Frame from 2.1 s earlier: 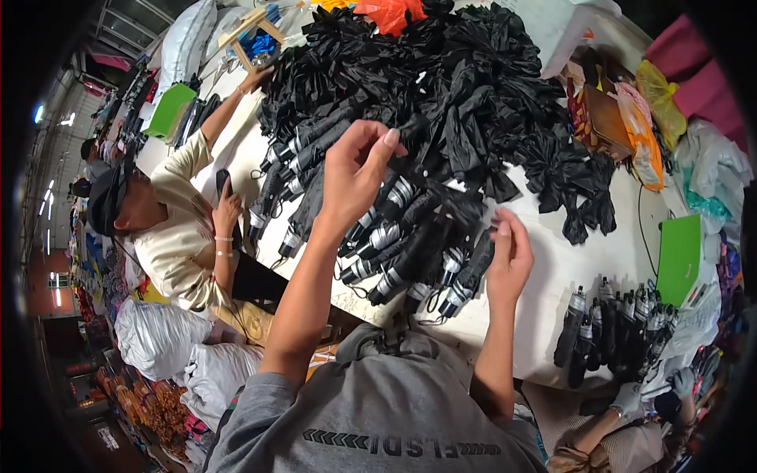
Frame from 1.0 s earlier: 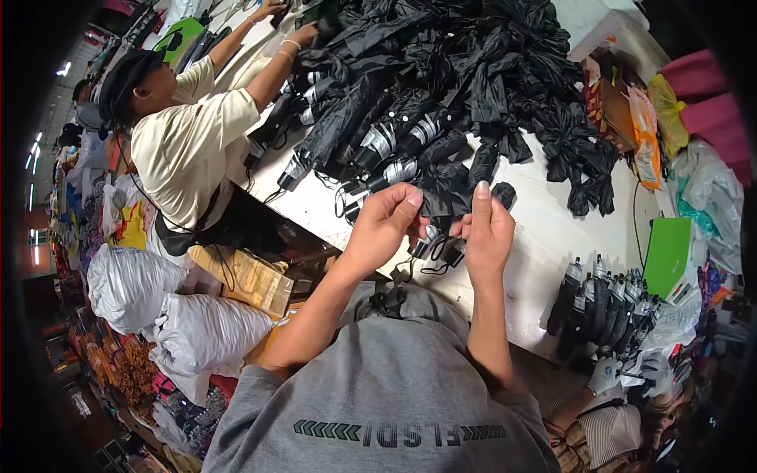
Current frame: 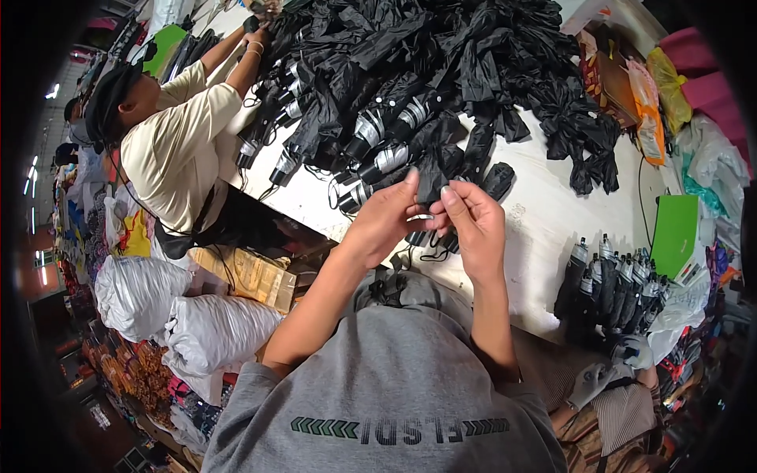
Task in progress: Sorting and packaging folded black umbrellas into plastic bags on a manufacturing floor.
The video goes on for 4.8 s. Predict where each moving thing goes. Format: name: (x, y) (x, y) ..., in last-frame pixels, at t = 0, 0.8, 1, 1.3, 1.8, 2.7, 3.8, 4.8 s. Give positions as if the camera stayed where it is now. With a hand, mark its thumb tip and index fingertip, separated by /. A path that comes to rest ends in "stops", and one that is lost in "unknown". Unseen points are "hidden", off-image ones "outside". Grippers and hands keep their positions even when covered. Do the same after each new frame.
black folded umbrella: (497, 184) (491, 226) (489, 232) (500, 232) (417, 212) (357, 171) (333, 98) (327, 115)
black umbrella sleeve: (435, 166) (393, 164) (388, 185) (384, 147) (347, 92) (327, 125) (336, 86) (330, 111)
left hand: (420, 178)/(435, 192) (379, 174)/(383, 168) (377, 176)/(380, 162) (366, 151)/(369, 139) (321, 107)/(330, 99) (370, 199)/(385, 166) (322, 124)/(312, 92) (337, 140)/(338, 141)
right hand: (446, 194)/(438, 190) (484, 229)/(495, 229) (474, 255)/(489, 256) (480, 260)/(491, 259) (446, 282)/(468, 240) (392, 265)/(394, 247) (407, 237)/(412, 221) (388, 164)/(396, 129)

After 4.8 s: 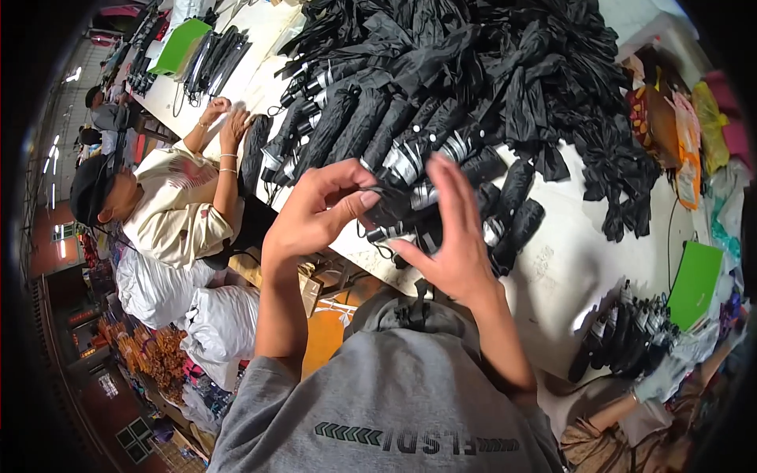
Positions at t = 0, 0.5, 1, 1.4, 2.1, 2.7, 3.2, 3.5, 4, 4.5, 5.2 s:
black folded umbrella: (517, 235) (517, 235) (517, 235) (512, 242) (500, 254) (456, 271) (413, 237) (404, 225) (422, 200) (386, 133) (377, 143)
black umbrella sleeve: (388, 203) (407, 232) (433, 226) (417, 218) (394, 157) (362, 145) (390, 173) (389, 186) (420, 180) (391, 124) (381, 136)
left hand: (364, 190)/(365, 191) (347, 197)/(367, 193) (420, 269)/(420, 279) (405, 247)/(401, 252) (374, 175)/(374, 171) (381, 201)/(378, 175) (407, 267)/(424, 225) (407, 264)/(434, 228) (435, 243)/(438, 233) (371, 167)/(370, 136) (493, 130)/(481, 118)
right hand: (418, 220)/(430, 184) (431, 272)/(439, 284) (451, 253)/(451, 259) (493, 262)/(512, 254) (480, 318)/(495, 297) (465, 337)/(486, 310) (458, 315)/(434, 304) (430, 313)/(417, 308) (428, 285)/(431, 271) (437, 267)/(444, 251) (462, 247)/(469, 236)

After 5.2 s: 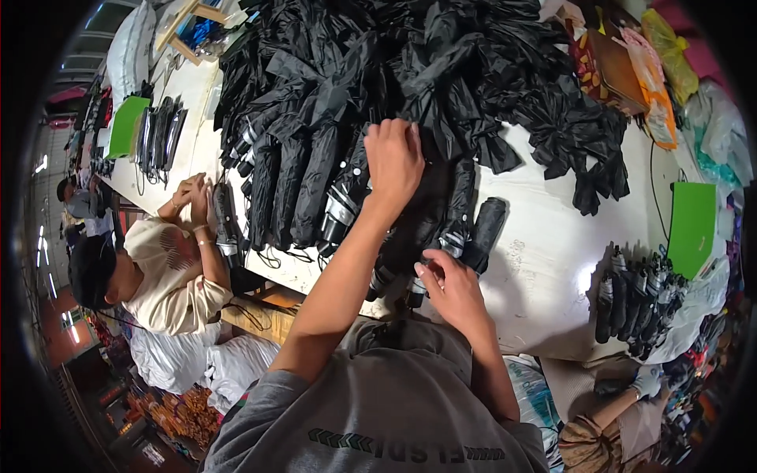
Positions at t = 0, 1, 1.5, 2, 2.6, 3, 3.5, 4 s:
black folded umbrella: (483, 235) (483, 235) (483, 235) (483, 235) (483, 235) (481, 234) (463, 261) (402, 304)
black umbrella sleeve: hidden hidden (453, 123) (418, 220) (412, 243) (395, 249) (290, 232) (297, 261)
left hand: (428, 139)/(412, 130) (430, 152)/(436, 131) (403, 239)/(409, 228) (417, 244)/(413, 263) (400, 278)/(406, 264) (385, 275)/(391, 263) (286, 250)/(287, 231) (280, 282)/(292, 265)
right hand: (421, 270)/(427, 255) (470, 215)/(479, 201) (462, 150)/(471, 145) (446, 263)/(442, 267) (454, 283)/(456, 280) (464, 276)/(485, 264) (459, 320)/(473, 305) (425, 352)/(439, 323)

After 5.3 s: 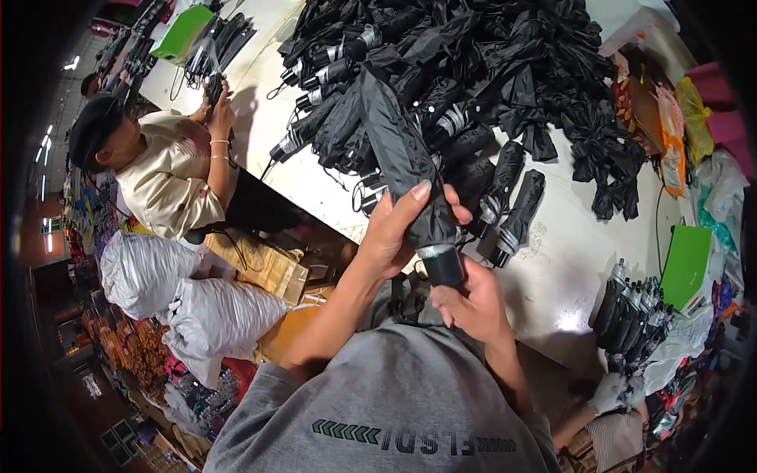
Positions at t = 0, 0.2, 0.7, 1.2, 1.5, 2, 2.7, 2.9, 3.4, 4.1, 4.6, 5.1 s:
black folded umbrella: (414, 183) (419, 168) (429, 122) (355, 105) (344, 117) hidden hidden hidden hidden hidden hidden hidden
black umbrella sleeve: (399, 148) (409, 146) (431, 109) (359, 99) (348, 109) hidden hidden hidden hidden hidden hidden hidden
black umbrella sleeve: hidden hidden hidden hidden hidden (478, 107) (439, 183) (427, 197) (451, 189) (460, 189) (471, 192) (433, 158)
left hand: (432, 194)/(453, 196) (447, 204)/(462, 213) (434, 178)/(420, 139) (355, 138)/(355, 108) (413, 79)/(415, 65) (459, 124)/(453, 125) (434, 193)/(436, 188) (435, 200)/(440, 194) (435, 191)/(442, 174) (427, 196)/(442, 169) (445, 198)/(459, 179) (427, 164)/(434, 156)
right hand: (436, 270)/(432, 273) (438, 258)/(437, 257) (429, 243)/(438, 233) (434, 244)/(439, 235) (436, 232)/(441, 223) (482, 163)/(496, 139) (436, 205)/(442, 180) (437, 203)/(440, 183) (465, 206)/(466, 184) (485, 212)/(489, 194) (488, 215)/(492, 201) (488, 244)/(521, 238)

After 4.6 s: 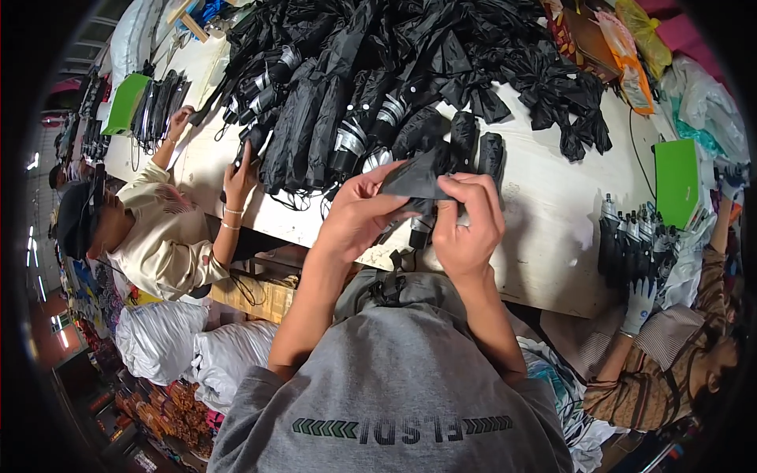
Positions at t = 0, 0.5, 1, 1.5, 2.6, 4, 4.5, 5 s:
black folded umbrella: (491, 163) (486, 178) (505, 180) (476, 195) (402, 155) hidden hidden hidden
black umbrella sleeve: (418, 176) (373, 154) (382, 120) (428, 58) (383, 123) hidden hidden hidden
left hand: (394, 190)/(404, 167) (369, 163)/(376, 152) (355, 139)/(365, 117) (386, 60)/(398, 58) (421, 198)/(435, 158) (356, 271)/(352, 265) (343, 329)/(346, 327) (282, 370)/(285, 371)
right hand: (441, 194)/(439, 179) (465, 218)/(496, 202) (466, 219)/(472, 217) (475, 261)/(498, 230) (432, 241)/(424, 238) (369, 286)/(369, 274) (347, 327)/(343, 313) (292, 384)/(290, 372)

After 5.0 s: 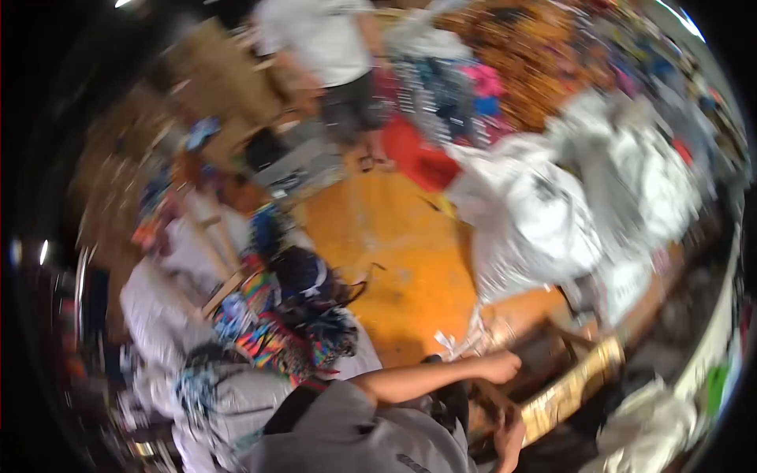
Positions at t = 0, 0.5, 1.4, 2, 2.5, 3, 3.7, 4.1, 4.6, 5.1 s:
left hand: (508, 380)/(504, 380) (512, 336)/(510, 338) (631, 301)/(630, 306) (691, 332)/(688, 337) (697, 411)/(692, 408) (679, 427)/(682, 411) (679, 425)/(684, 409) (682, 426)/(680, 415) (682, 427)/(675, 418) (680, 427)/(678, 412)
right hand: (496, 412)/(501, 406) (524, 367)/(526, 369) (631, 334)/(627, 340) (677, 355)/(674, 359) (687, 389)/(686, 392) (673, 436)/(664, 445) (681, 422)/(681, 431) (651, 458)/(637, 462) (666, 451)/(653, 449) (661, 445)/(655, 439)

